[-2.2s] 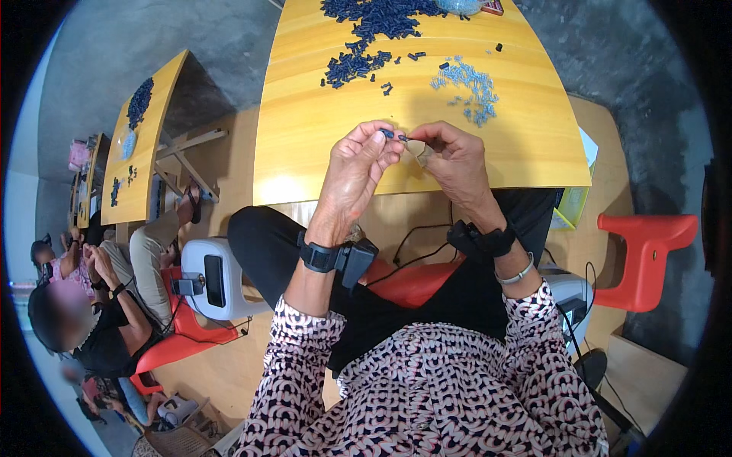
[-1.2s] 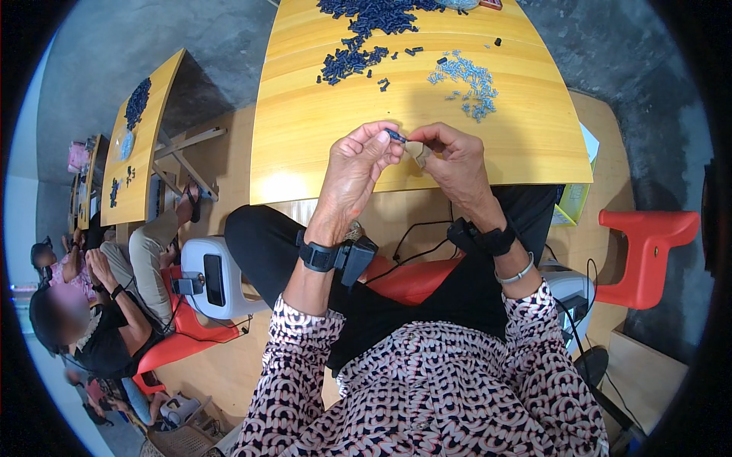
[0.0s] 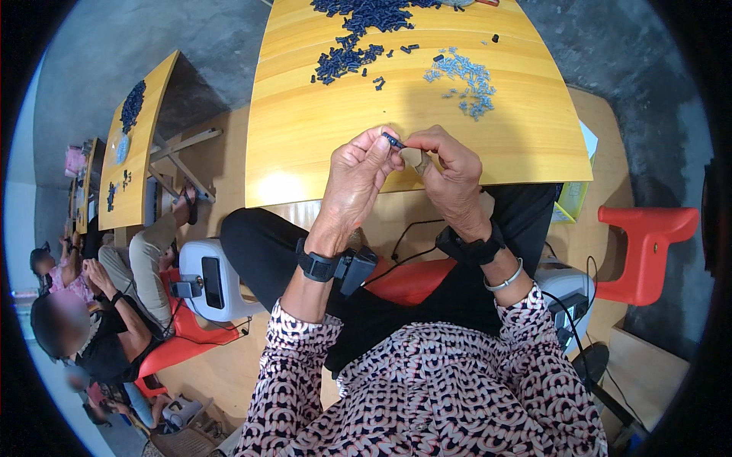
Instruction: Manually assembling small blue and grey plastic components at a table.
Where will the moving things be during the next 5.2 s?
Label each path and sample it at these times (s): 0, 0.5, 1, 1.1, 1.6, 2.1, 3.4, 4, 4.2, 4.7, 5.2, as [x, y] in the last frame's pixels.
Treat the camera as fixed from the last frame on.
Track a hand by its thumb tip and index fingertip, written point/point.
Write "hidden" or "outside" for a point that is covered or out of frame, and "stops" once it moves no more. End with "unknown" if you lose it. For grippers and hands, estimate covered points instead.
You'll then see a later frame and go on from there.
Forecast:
dark blue plastic sleeve: [389, 138] [388, 140] [395, 145] [395, 143] [396, 151] [401, 152] [422, 146] [417, 142] [413, 140] [418, 145] [420, 144]
small dark blue plastic plug: [399, 145] [396, 149] [402, 153] [401, 151] [400, 160] [403, 159] [422, 154] [417, 150] [413, 149] [419, 153] [421, 151]
left hand: [385, 138]/[398, 135] [380, 138]/[395, 138] [390, 145]/[406, 144] [388, 141]/[404, 141] [390, 148]/[407, 144] [389, 147]/[409, 145] [426, 168]/[421, 127] [419, 164]/[418, 126] [415, 162]/[413, 126] [422, 167]/[416, 128] [424, 165]/[419, 131]
right hand: [414, 153]/[411, 144] [409, 155]/[407, 145] [417, 157]/[415, 152] [415, 155]/[415, 146] [417, 163]/[396, 139] [416, 168]/[398, 141] [437, 172]/[425, 135] [429, 167]/[420, 131] [433, 163]/[416, 128] [435, 170]/[418, 135] [439, 169]/[421, 134]

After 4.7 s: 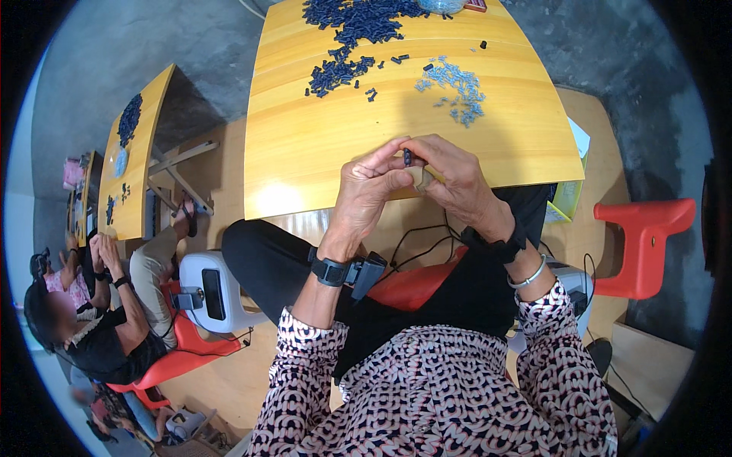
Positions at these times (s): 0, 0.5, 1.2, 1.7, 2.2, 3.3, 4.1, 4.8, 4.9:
left hand: [412, 175]/[405, 138] [413, 173]/[408, 140] [419, 173]/[413, 142] [420, 172]/[415, 145] [421, 171]/[414, 135] [381, 154]/[383, 129] [364, 145]/[375, 131] [351, 144]/[364, 131] [350, 144]/[363, 130]
right hand: [424, 179]/[407, 145] [428, 177]/[410, 144] [427, 177]/[414, 148] [427, 174]/[414, 148] [424, 172]/[416, 144] [617, 151]/[624, 137] [441, 52]/[436, 50] [416, 58]/[413, 58] [415, 59]/[409, 59]

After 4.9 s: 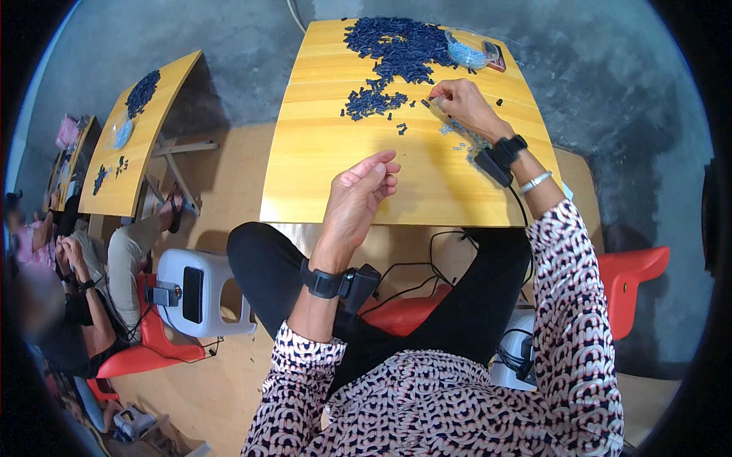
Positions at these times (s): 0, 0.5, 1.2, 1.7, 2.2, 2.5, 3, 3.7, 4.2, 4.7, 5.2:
dark blue plastic sleeve: [431, 99] [408, 145] [412, 172] [398, 173] [396, 167] [396, 165] [396, 166] [396, 167] [385, 160] [385, 164] [389, 165]
small grey insert: hidden hidden hidden hidden hidden hidden hidden hidden [461, 127] [398, 168] [402, 171]
left hand: [382, 165]/[392, 155] [389, 162]/[392, 146] [405, 172]/[413, 168] [394, 170]/[401, 166] [388, 166]/[396, 162] [391, 170]/[397, 160] unknown
right hand: [443, 101]/[437, 99] [414, 148]/[412, 135] [424, 179]/[418, 158] [452, 196]/[444, 184] [490, 139]/[483, 134] [480, 142]/[475, 138] [476, 138]/[474, 138] [472, 137]/[473, 136] [473, 133]/[474, 130] [416, 173]/[414, 165] [419, 179]/[416, 170]

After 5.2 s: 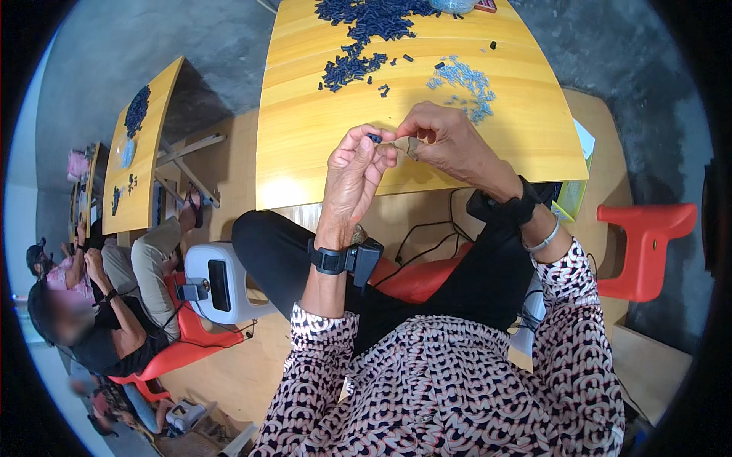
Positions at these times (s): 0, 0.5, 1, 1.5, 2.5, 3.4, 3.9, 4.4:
dark blue plastic sleeve: [374, 138] [377, 138] [378, 136] [382, 138] [386, 141] [391, 145] [390, 143] [395, 146]
left hand: [368, 139]/[378, 131] [368, 137]/[379, 132] [372, 138]/[381, 130] [375, 139]/[385, 131] [374, 138]/[390, 139] [381, 145]/[393, 142] [378, 143]/[392, 138] [388, 147]/[399, 142]

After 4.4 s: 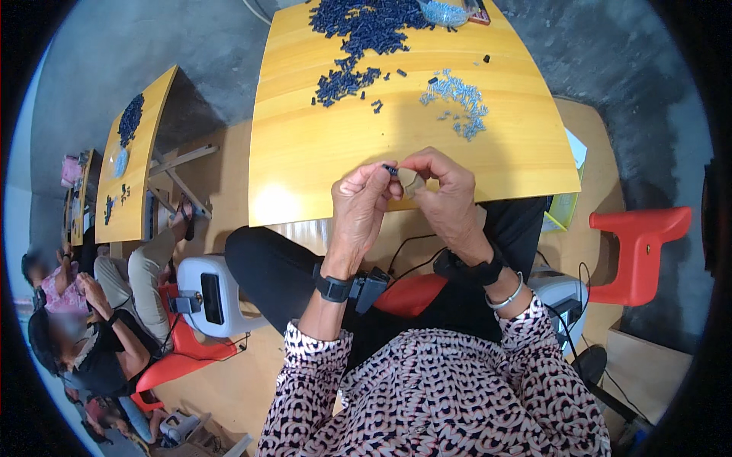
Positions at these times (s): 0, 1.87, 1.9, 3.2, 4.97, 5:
dark blue plastic sleeve: [390, 170] [373, 160] [374, 160] [350, 147] [366, 152] [366, 152]
small dark blue plastic plug: hidden [379, 102] [379, 102] [369, 145] [377, 155] [377, 156]
left hand: [383, 171]/[394, 166] [363, 157]/[376, 156] [362, 157]/[376, 156] [340, 147]/[353, 140] [359, 152]/[370, 146] [359, 152]/[370, 146]
right hand: [409, 177]/[403, 166] [381, 92]/[384, 91] [382, 93]/[385, 92] [382, 146]/[375, 140] [395, 168]/[386, 152] [394, 167]/[385, 152]

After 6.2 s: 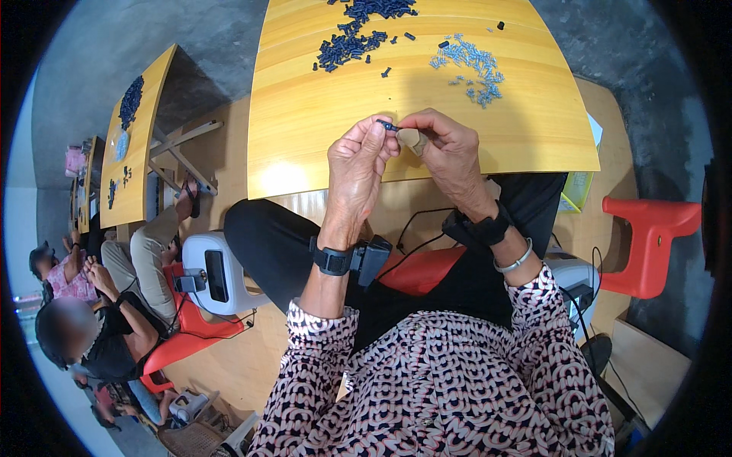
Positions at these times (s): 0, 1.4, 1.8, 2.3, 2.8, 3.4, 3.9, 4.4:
dark blue plastic sleeve: [384, 123] [389, 131] [390, 136] [394, 139] [398, 133] [401, 126] [412, 138] [410, 132]
small dark blue plastic plug: [395, 128] [397, 140] [397, 145] [399, 149] [403, 142] [402, 135] [409, 146] [408, 142]
left hand: [376, 123]/[391, 118] [379, 128]/[395, 128] [382, 133]/[401, 130] [386, 136]/[401, 135] [388, 135]/[399, 121] [414, 151]/[401, 108] [418, 166]/[411, 115] [420, 163]/[409, 109]
right hand: [412, 137]/[403, 124] [410, 142]/[405, 127] [404, 148]/[400, 126] [408, 154]/[390, 127] [419, 145]/[399, 124] [411, 140]/[405, 118] [414, 152]/[417, 125] [416, 145]/[417, 118]

